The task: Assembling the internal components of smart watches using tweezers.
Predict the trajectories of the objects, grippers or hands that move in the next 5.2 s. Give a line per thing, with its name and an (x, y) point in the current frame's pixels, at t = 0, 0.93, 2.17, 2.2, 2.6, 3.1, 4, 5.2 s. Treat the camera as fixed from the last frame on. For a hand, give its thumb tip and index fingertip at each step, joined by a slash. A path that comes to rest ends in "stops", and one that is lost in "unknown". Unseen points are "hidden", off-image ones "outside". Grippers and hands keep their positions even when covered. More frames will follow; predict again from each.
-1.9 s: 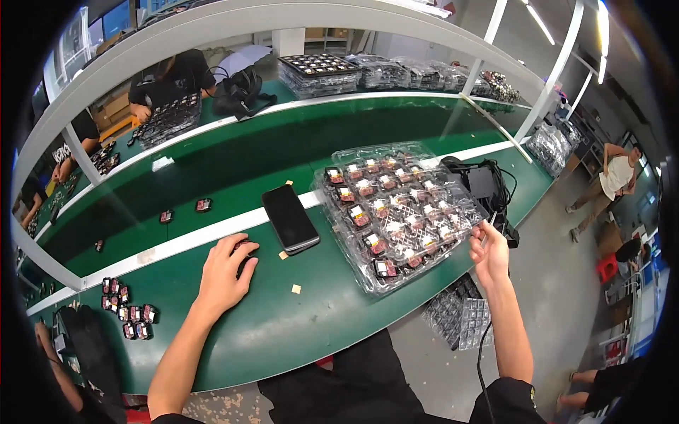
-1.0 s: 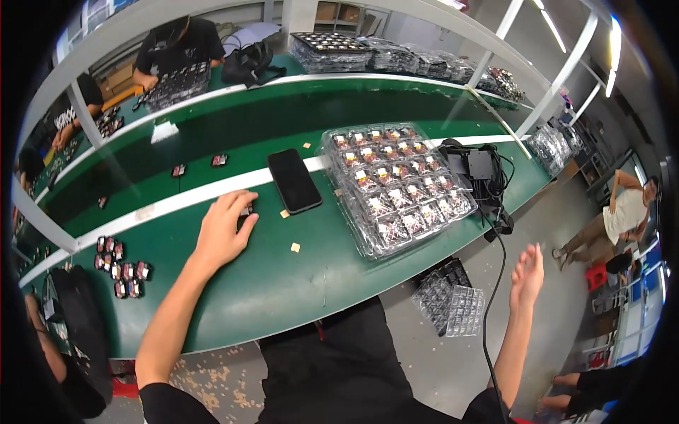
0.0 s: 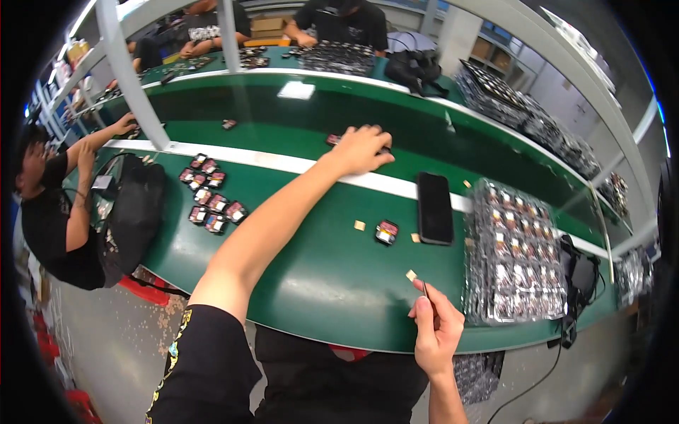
metal tweezers: (428, 295) (416, 287) (414, 271) (416, 271) (422, 287) (424, 294) (409, 295) (405, 300)
open black smartwatch case: (386, 232) (386, 232) (386, 232) (386, 232) (389, 279) (384, 282) (385, 279) (377, 284)
open black smartwatch case: (383, 151) (273, 172) (271, 184) stops
open black smartwatch case: (334, 139) (277, 190) (251, 198) stops
left hand: (391, 160)/(384, 147) (289, 172)/(280, 159) (380, 251)/(385, 212) (388, 251)/(391, 211) (366, 297)/(402, 268) (365, 304)/(385, 273) (365, 304)/(381, 270) (357, 308)/(374, 274)
right hand: (420, 300)/(418, 283) (410, 284)/(409, 272) (412, 283)/(410, 266) (413, 282)/(411, 267) (416, 292)/(418, 281) (417, 295)/(416, 290) (409, 299)/(409, 284) (402, 302)/(401, 292)

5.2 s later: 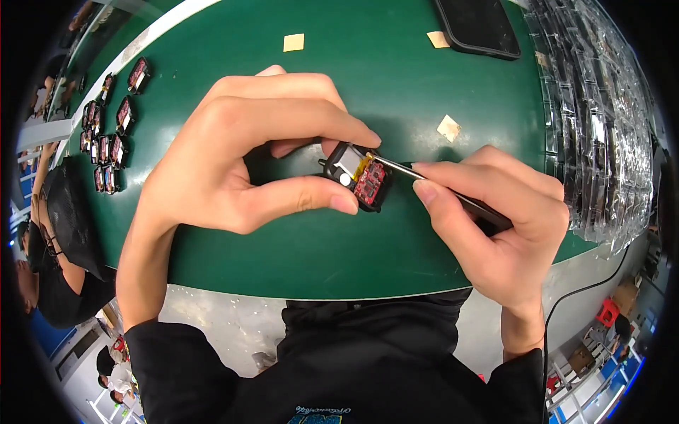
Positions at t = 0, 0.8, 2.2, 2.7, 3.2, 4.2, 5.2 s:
metal tweezers: (437, 188) (438, 188) (428, 193) (451, 181) (396, 176) (640, 115) hidden
open black smartwatch case: (359, 176) (355, 176) (353, 173) (362, 171) (370, 176) (622, 103) (642, 123)
open black smartwatch case: (138, 74) (138, 74) (138, 74) (138, 74) (138, 74) (159, 63) (323, 110)
left hand: (335, 226)/(356, 139) (339, 231)/(350, 147) (343, 225)/(351, 146) (340, 208)/(376, 137) (320, 193)/(386, 129) (169, 83)/(163, 51) (313, 144)/(317, 76)
right hand: (429, 191)/(425, 171) (426, 189)/(423, 171) (431, 194)/(418, 179) (447, 182)/(445, 160) (369, 206)/(388, 152) (625, 107)/(629, 118) unknown

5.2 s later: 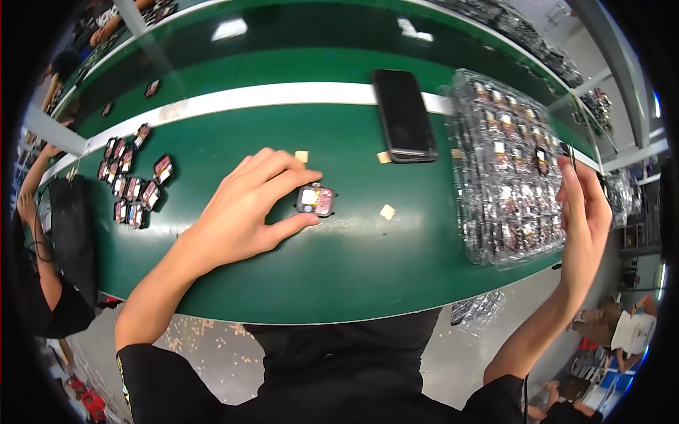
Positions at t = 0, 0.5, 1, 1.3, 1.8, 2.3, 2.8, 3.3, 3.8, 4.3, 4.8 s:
metal tweezers: (573, 161) (376, 233) (369, 236) (369, 235) (370, 236) (368, 234) (363, 235) (369, 237) (368, 242) stops
open black smartwatch case: (315, 200) (327, 229) (325, 230) (323, 229) (322, 227) (322, 227) (323, 227) (321, 232) (318, 236) stops
left hand: (306, 221)/(313, 179) (311, 254)/(327, 209) (312, 261)/(323, 211) (312, 259)/(324, 211) (312, 260)/(320, 207) (313, 263)/(317, 207) (311, 258)/(316, 208) (309, 272)/(316, 210) (304, 271)/(314, 215) (308, 272)/(313, 223) (306, 269)/(310, 222)
right hand: (566, 172)/(558, 164) (373, 234)/(368, 220) (363, 236)/(364, 229) (364, 233)/(364, 229) (365, 235)/(362, 228) (365, 234)/(361, 228) (367, 238)/(360, 219) (368, 238)/(364, 227) (367, 245)/(361, 232) (364, 245)/(356, 235) (363, 243)/(354, 235)

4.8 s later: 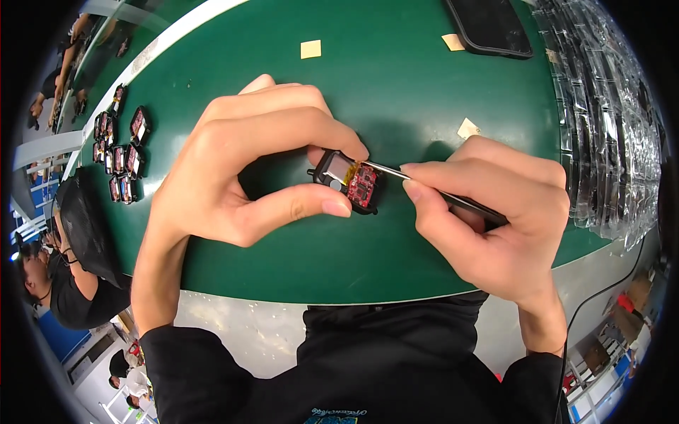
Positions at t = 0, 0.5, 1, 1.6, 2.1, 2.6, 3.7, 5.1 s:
metal tweezers: (435, 191) (452, 162) (394, 171) hidden hidden hidden (457, 176) (453, 184)
open black smartwatch case: (348, 181) (355, 177) (363, 169) (637, 109) hidden hidden hidden hidden
open black smartwatch case: hidden outside outside outside outside (374, 127) (382, 166) (374, 172)
left hand: (336, 230)/(338, 152) (339, 217)/(357, 148) (317, 193)/(365, 126) outside outside (366, 163)/(380, 78) (364, 224)/(379, 131) (361, 236)/(370, 136)
right hand: (426, 182)/(413, 171) (441, 165)/(442, 146) (367, 208)/(379, 145) unknown

